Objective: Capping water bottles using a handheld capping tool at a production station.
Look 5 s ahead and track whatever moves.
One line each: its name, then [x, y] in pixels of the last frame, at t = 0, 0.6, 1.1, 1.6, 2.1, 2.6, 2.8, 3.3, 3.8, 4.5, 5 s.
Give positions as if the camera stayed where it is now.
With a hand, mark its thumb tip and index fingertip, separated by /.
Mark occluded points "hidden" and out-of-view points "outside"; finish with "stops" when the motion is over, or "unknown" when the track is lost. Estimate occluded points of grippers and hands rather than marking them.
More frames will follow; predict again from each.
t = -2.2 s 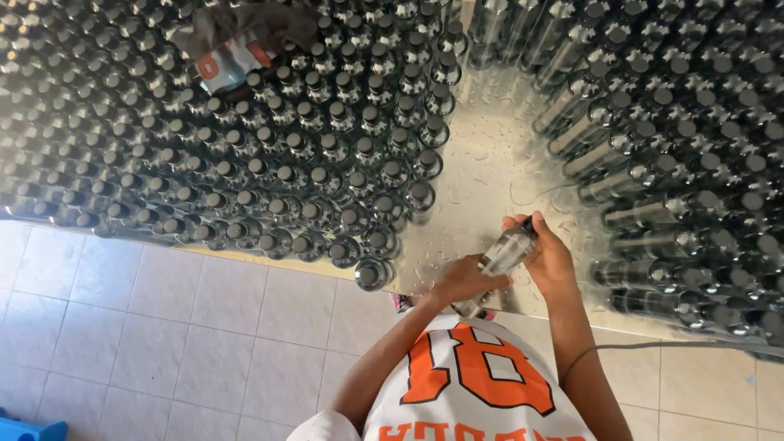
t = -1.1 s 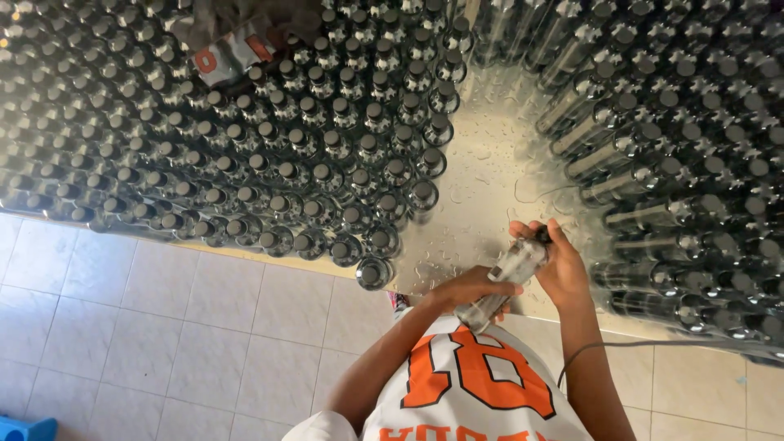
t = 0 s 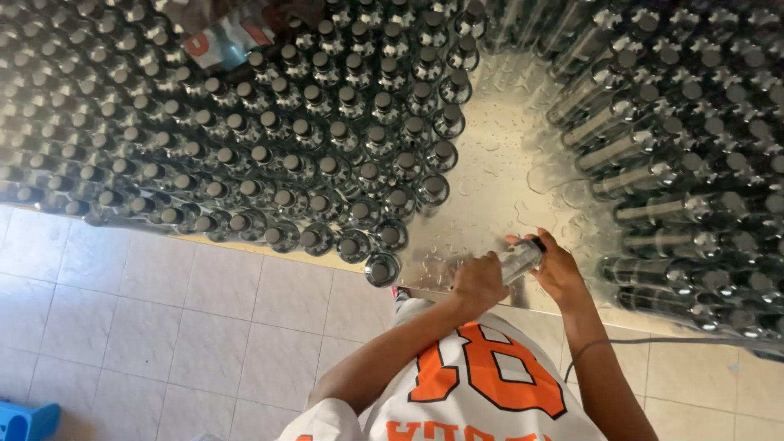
clear water bottle with black cap: [502, 266] [479, 249] [426, 233] [424, 221] stops
clear water bottle with black cap: [644, 272] [644, 272] [644, 272] [650, 276] [656, 279] [627, 269] [597, 281] [553, 284] [538, 293] [506, 273] [507, 277]
left hand: [512, 290]/[489, 276] [485, 265]/[472, 235] [435, 255]/[438, 238] [440, 261]/[443, 247] [495, 252]/[501, 244] [555, 283]/[549, 246] [576, 316]/[589, 253] [588, 289]/[579, 287] [573, 291]/[568, 294] [528, 284]/[527, 281] [524, 281]/[531, 288]
right hand: [540, 226]/[523, 231] [494, 253]/[512, 216] [420, 249]/[427, 214] [528, 239]/[532, 218] [668, 267]/[694, 271] [609, 272]/[627, 257] [605, 291]/[609, 266] [573, 217]/[545, 214] [555, 221]/[525, 222] [540, 214]/[528, 204] [560, 198]/[504, 194]

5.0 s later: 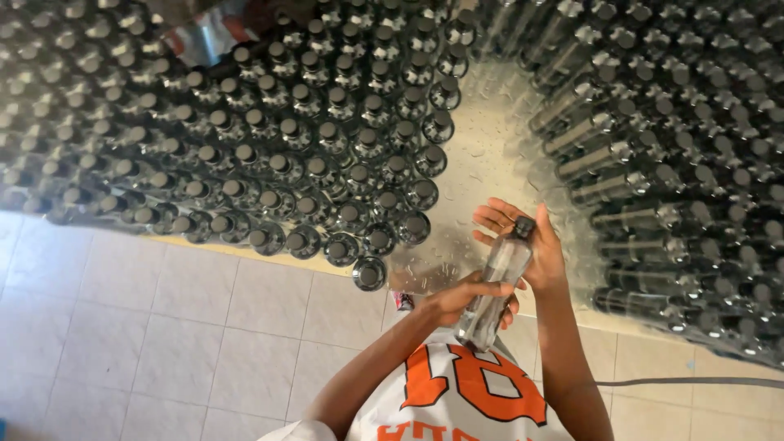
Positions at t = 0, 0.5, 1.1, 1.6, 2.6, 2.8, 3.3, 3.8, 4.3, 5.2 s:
clear water bottle with black cap: [496, 284] [522, 273] [554, 280] [526, 276] [513, 276] [504, 272] [528, 289] [498, 282] [466, 270] [406, 264]
left hand: [514, 289]/[519, 295] [540, 285]/[523, 268] [565, 281]/[570, 286] [544, 279]/[540, 279] [532, 299]/[509, 278] [503, 290]/[492, 269] [547, 295]/[544, 299] [520, 303]/[504, 287] [475, 294]/[461, 262] [420, 296]/[406, 272]
right hand: [546, 208]/[492, 202] [545, 222]/[529, 217] [602, 209]/[542, 201] [555, 213]/[528, 212] [544, 229]/[529, 237] [539, 232]/[525, 239] [580, 229]/[541, 226] [534, 234]/[521, 241] [474, 276]/[478, 241] [507, 266]/[486, 249]

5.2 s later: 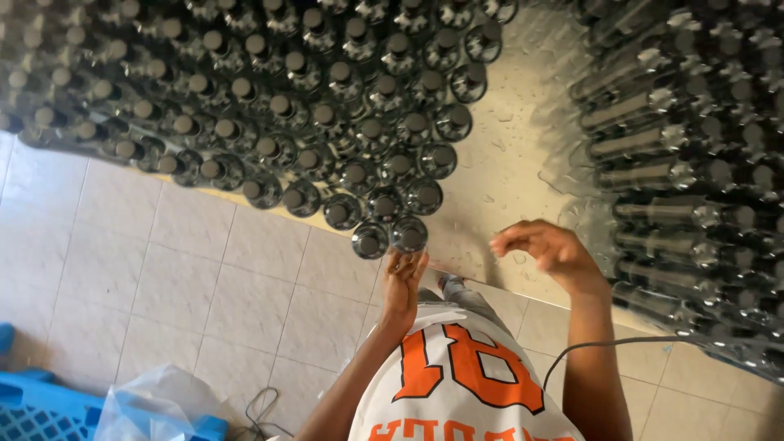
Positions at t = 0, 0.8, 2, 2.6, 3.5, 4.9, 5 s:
clear water bottle with black cap: hidden hidden outside [568, 129] [517, 243] [523, 256] [522, 260]
left hand: [416, 263]/[405, 235] [484, 244]/[493, 230] [427, 261]/[438, 258] [511, 249]/[503, 212] [543, 246]/[541, 247] [537, 268]/[544, 268] [533, 268]/[543, 269]
right hand: [516, 249]/[495, 226] [610, 209]/[629, 190] outside [592, 113]/[603, 96] [550, 179]/[518, 178] [575, 188]/[533, 182] [590, 184]/[526, 177]

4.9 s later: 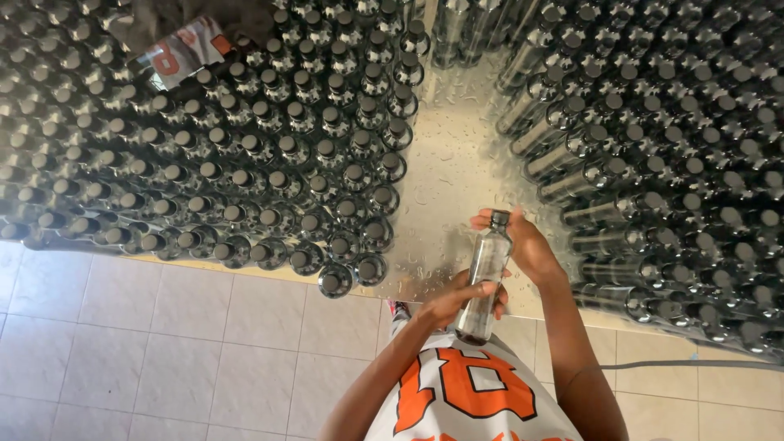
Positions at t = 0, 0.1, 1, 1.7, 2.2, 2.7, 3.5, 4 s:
clear water bottle with black cap: [485, 278] [483, 281] [486, 287] [472, 288] [476, 283] [469, 275] [466, 262] [461, 205]
left hand: [495, 285]/[504, 285] [491, 286]/[504, 286] [498, 290]/[508, 291] [492, 295]/[487, 289] [487, 279]/[495, 293] [491, 300]/[468, 274] [472, 259]/[475, 243] [463, 210]/[456, 184]
right hand: [518, 209]/[484, 211] [525, 203]/[475, 207] [536, 212]/[489, 211] [505, 223]/[483, 230] [519, 217]/[492, 219] [506, 232]/[493, 238] [503, 213]/[489, 228] [496, 170]/[494, 177]

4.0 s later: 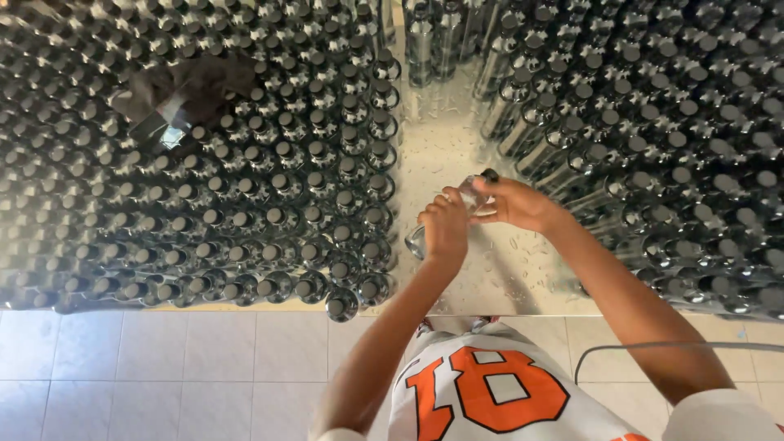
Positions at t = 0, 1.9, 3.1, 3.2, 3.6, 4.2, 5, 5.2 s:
clear water bottle with black cap: [451, 213] [411, 85] stops
left hand: [457, 218]/[445, 195] [469, 312]/[471, 294] [471, 324]/[470, 309] [471, 325]/[470, 310] [471, 328]/[470, 313] [470, 332]/[469, 315] [471, 330]/[471, 314] [469, 325]/[470, 310]
right hand: [478, 175]/[479, 182] [474, 192]/[476, 188] [488, 207]/[511, 233] [498, 206]/[505, 232] [496, 220]/[486, 208] [476, 229]/[474, 226] [496, 223]/[495, 220] [470, 245]/[473, 223]

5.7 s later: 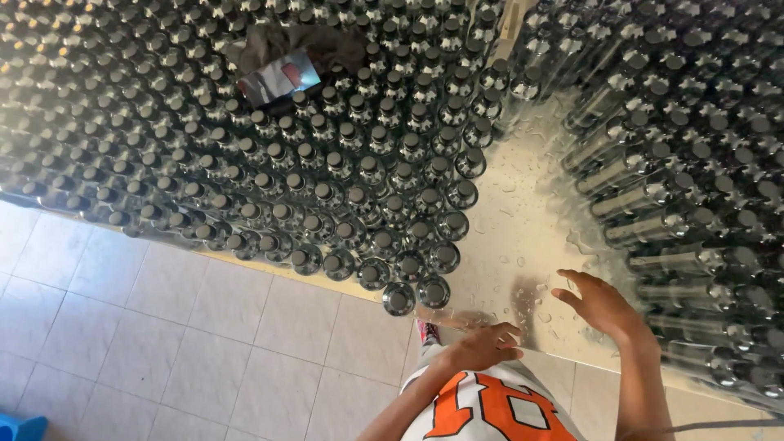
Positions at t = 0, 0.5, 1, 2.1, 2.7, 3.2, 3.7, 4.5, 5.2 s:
clear water bottle with black cap: [601, 103] [601, 103] [601, 103] [601, 103] [603, 98] [570, 130] [569, 295] [561, 308] [560, 312]
left hand: [521, 352]/[520, 336] [517, 356]/[516, 340] [512, 356]/[513, 343] [504, 340]/[508, 330] [500, 334]/[502, 324] [508, 329]/[512, 315] [578, 321]/[575, 274] [596, 307]/[584, 305] [611, 317]/[588, 307]
right hand: [555, 290]/[559, 271] [549, 287]/[554, 269] [548, 288]/[554, 271] [612, 128]/[631, 100] [613, 73]/[639, 49] [568, 126]/[587, 117] [589, 264]/[585, 248] [587, 243]/[557, 246] [590, 246]/[560, 245]

